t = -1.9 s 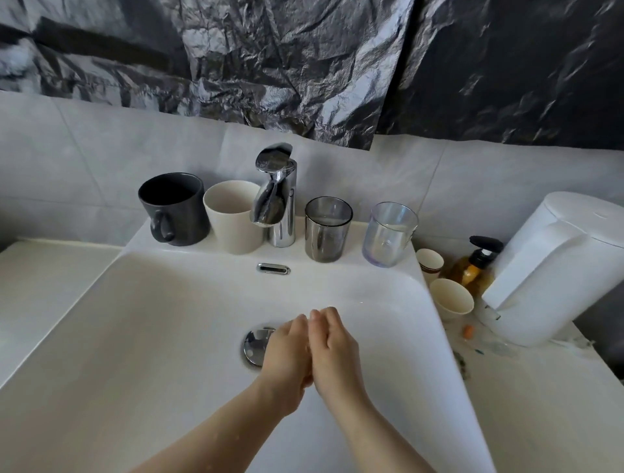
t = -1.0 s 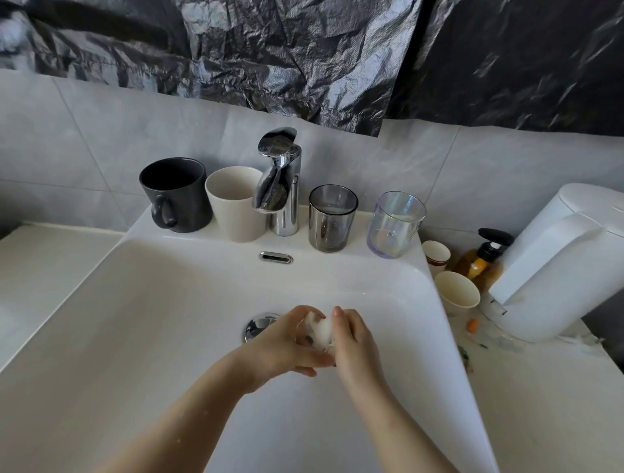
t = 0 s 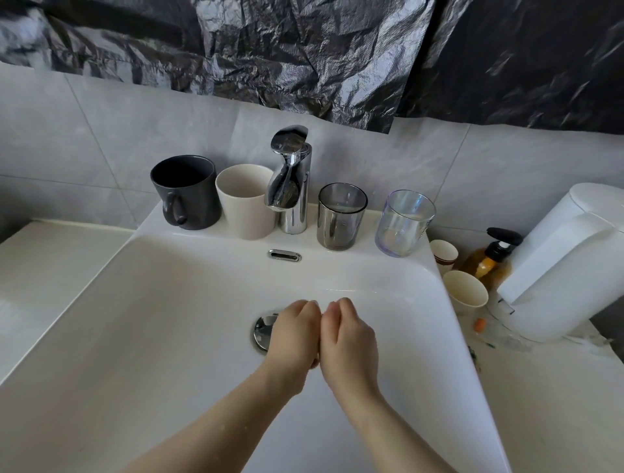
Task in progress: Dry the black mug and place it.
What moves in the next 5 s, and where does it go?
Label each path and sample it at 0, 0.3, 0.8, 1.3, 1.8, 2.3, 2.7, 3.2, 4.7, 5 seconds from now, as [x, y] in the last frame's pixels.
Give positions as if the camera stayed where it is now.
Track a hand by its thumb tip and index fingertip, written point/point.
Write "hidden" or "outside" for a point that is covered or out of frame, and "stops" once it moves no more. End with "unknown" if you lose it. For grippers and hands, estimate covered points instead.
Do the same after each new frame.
white polka-dot cloth: hidden hidden hidden hidden [319, 328] [322, 322] [315, 333] [327, 324] [142, 347] [94, 351]
left hand: [314, 316]/[314, 324] [332, 305]/[320, 325] [316, 316]/[321, 330] [339, 306]/[322, 332] [324, 305]/[321, 312] [314, 303]/[315, 298] [312, 307]/[310, 300] [296, 259]/[295, 271] [140, 305]/[153, 299] [88, 297]/[125, 286]
right hand: [332, 299]/[333, 326] [336, 334]/[335, 342] [315, 305]/[326, 337] [323, 338]/[325, 366] [331, 310]/[327, 313] [336, 314]/[337, 307] [334, 314]/[332, 326] [328, 275]/[343, 287] [164, 312]/[164, 297] [102, 314]/[113, 288]

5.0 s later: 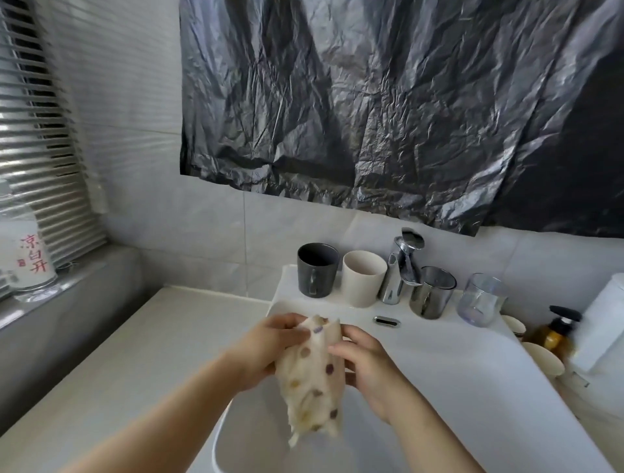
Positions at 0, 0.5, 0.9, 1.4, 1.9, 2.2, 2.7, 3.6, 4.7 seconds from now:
black mug: [317, 270] [317, 270] [317, 270] [328, 321] [336, 313] [332, 308] [340, 326] [335, 336] [334, 335]
white polka-dot cloth: [311, 377] [345, 349] [343, 356] [361, 358] [371, 360] [369, 360] [371, 351] [363, 341] [341, 332]
left hand: [312, 337]/[319, 333] [309, 288]/[304, 280] [314, 280]/[319, 288] [303, 305]/[302, 324] [329, 320]/[318, 335] [327, 330]/[312, 338] [324, 295]/[321, 316] [315, 307]/[325, 305] [327, 306]/[333, 309]
right hand: [323, 349]/[315, 334] [345, 329]/[341, 318] [349, 335]/[347, 324] [364, 329]/[367, 325] [378, 335]/[379, 331] [374, 334]/[372, 329] [369, 326]/[371, 317] [359, 323]/[361, 319] [334, 328]/[344, 299]

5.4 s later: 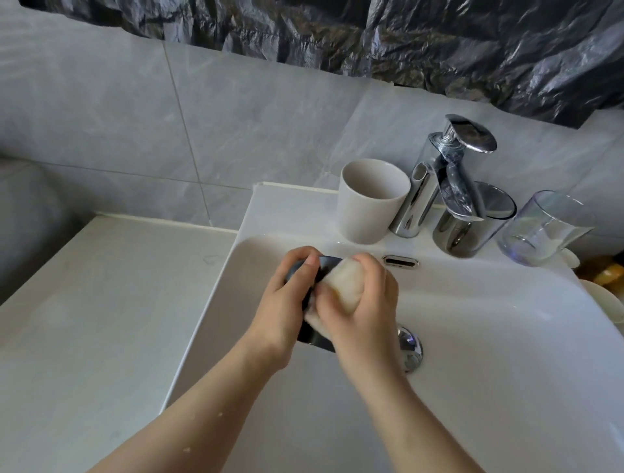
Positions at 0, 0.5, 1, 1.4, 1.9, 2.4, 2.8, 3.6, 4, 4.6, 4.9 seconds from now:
black mug: [330, 302] [326, 300] [321, 282] [320, 281] [337, 292] [320, 289] [316, 285] [319, 287] [341, 302] [337, 293] [338, 300]
white polka-dot cloth: [338, 293] [336, 291] [344, 285] [348, 282] [388, 294] [328, 286] [340, 284] [337, 280] [393, 279] [388, 291] [385, 290]
left hand: [325, 251]/[330, 260] [310, 250]/[322, 256] [288, 234]/[309, 238] [283, 232]/[309, 246] [299, 240]/[328, 249] [317, 245]/[337, 260] [297, 244]/[344, 259] [328, 255]/[337, 266] [350, 276]/[360, 283] [336, 250]/[356, 275] [352, 275]/[343, 262]
right hand: [317, 275]/[340, 258] [305, 304]/[327, 251] [328, 264]/[344, 231] [329, 261]/[337, 225] [387, 245]/[336, 254] [306, 295]/[322, 246] [328, 279]/[342, 233] [332, 268]/[338, 239] [387, 235]/[365, 229] [372, 239]/[344, 252] [379, 251]/[372, 264]

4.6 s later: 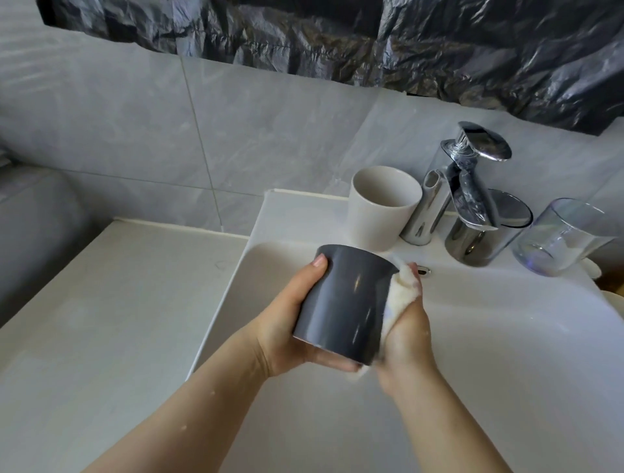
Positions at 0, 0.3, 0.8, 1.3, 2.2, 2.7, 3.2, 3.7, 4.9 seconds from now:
black mug: [346, 303] [347, 310] [359, 314] [327, 291] [330, 295] [332, 295] [329, 286] [335, 302] [329, 293]
white polka-dot cloth: [398, 302] [395, 300] [396, 330] [376, 302] [370, 334] [368, 336] [354, 344] [379, 337] [364, 331]
left hand: [345, 260]/[365, 285] [361, 285]/[352, 271] [372, 349]/[361, 252] [329, 275]/[322, 248] [333, 284]/[324, 252] [341, 280]/[336, 254] [327, 267]/[321, 243] [340, 272]/[341, 260] [332, 289]/[336, 256]
right hand: [382, 248]/[353, 262] [388, 261]/[382, 273] [372, 284]/[385, 291] [364, 273]/[366, 254] [352, 282]/[336, 287] [361, 273]/[349, 269] [364, 267]/[353, 280] [367, 263]/[363, 275] [375, 259]/[364, 254]

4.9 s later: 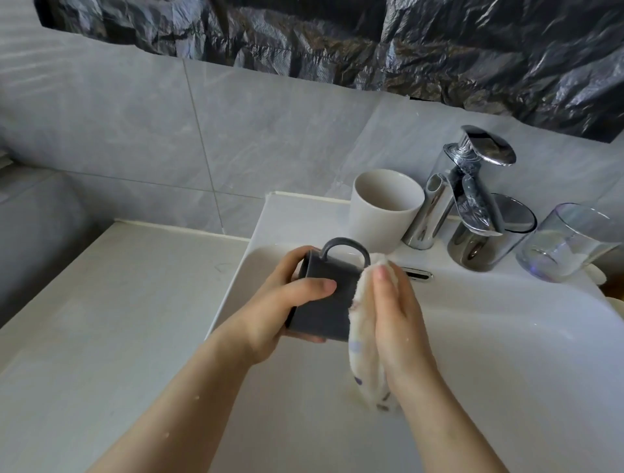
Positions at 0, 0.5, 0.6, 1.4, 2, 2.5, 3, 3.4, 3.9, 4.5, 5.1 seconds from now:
black mug: [330, 297] [343, 320] [334, 307] [343, 302] [353, 308] [348, 309] [340, 310] [331, 301] [317, 314] [316, 330] [344, 294]
white polka-dot cloth: [366, 336] [391, 370] [373, 362] [364, 374] [369, 367] [373, 363] [366, 362] [343, 359] [354, 385] [335, 386] [351, 335]
left hand: [333, 294]/[337, 260] [338, 298]/[351, 285] [334, 286]/[342, 283] [338, 298]/[339, 260] [342, 305]/[346, 257] [348, 313]/[361, 263] [342, 307]/[356, 286] [330, 287]/[360, 281] [319, 256]/[333, 264] [305, 265]/[341, 299] [346, 265]/[355, 286]
right hand: [376, 263]/[365, 258] [409, 251]/[400, 277] [387, 263]/[366, 273] [378, 262]/[340, 271] unknown

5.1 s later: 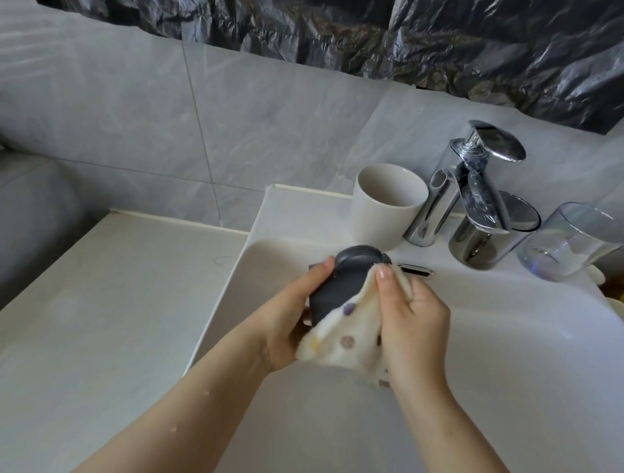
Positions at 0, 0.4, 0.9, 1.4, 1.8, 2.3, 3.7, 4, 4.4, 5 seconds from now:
black mug: [346, 290] [337, 290] [354, 296] [346, 312] [346, 306] [368, 331] [391, 316] [398, 325] [385, 321] [385, 321]
white polka-dot cloth: [352, 332] [369, 322] [432, 302] [407, 309] [423, 284] [420, 321] [396, 393] [420, 400] [380, 402] [389, 401]
left hand: [349, 260]/[357, 281] [321, 254]/[338, 268] [337, 250]/[343, 272] [339, 270]/[347, 296] [342, 269]/[355, 297] [371, 288]/[368, 313] [387, 272]/[385, 269] [389, 291]/[387, 257] [369, 257]/[376, 262] [355, 257]/[375, 267]
right hand: [384, 261]/[379, 293] [436, 256]/[410, 269] [478, 269]/[443, 267] [340, 385]/[347, 287] [350, 343]/[379, 315] [365, 366]/[349, 315] [362, 357]/[364, 342] [389, 357]/[359, 328] [363, 373]/[366, 363] [364, 383]/[343, 345]

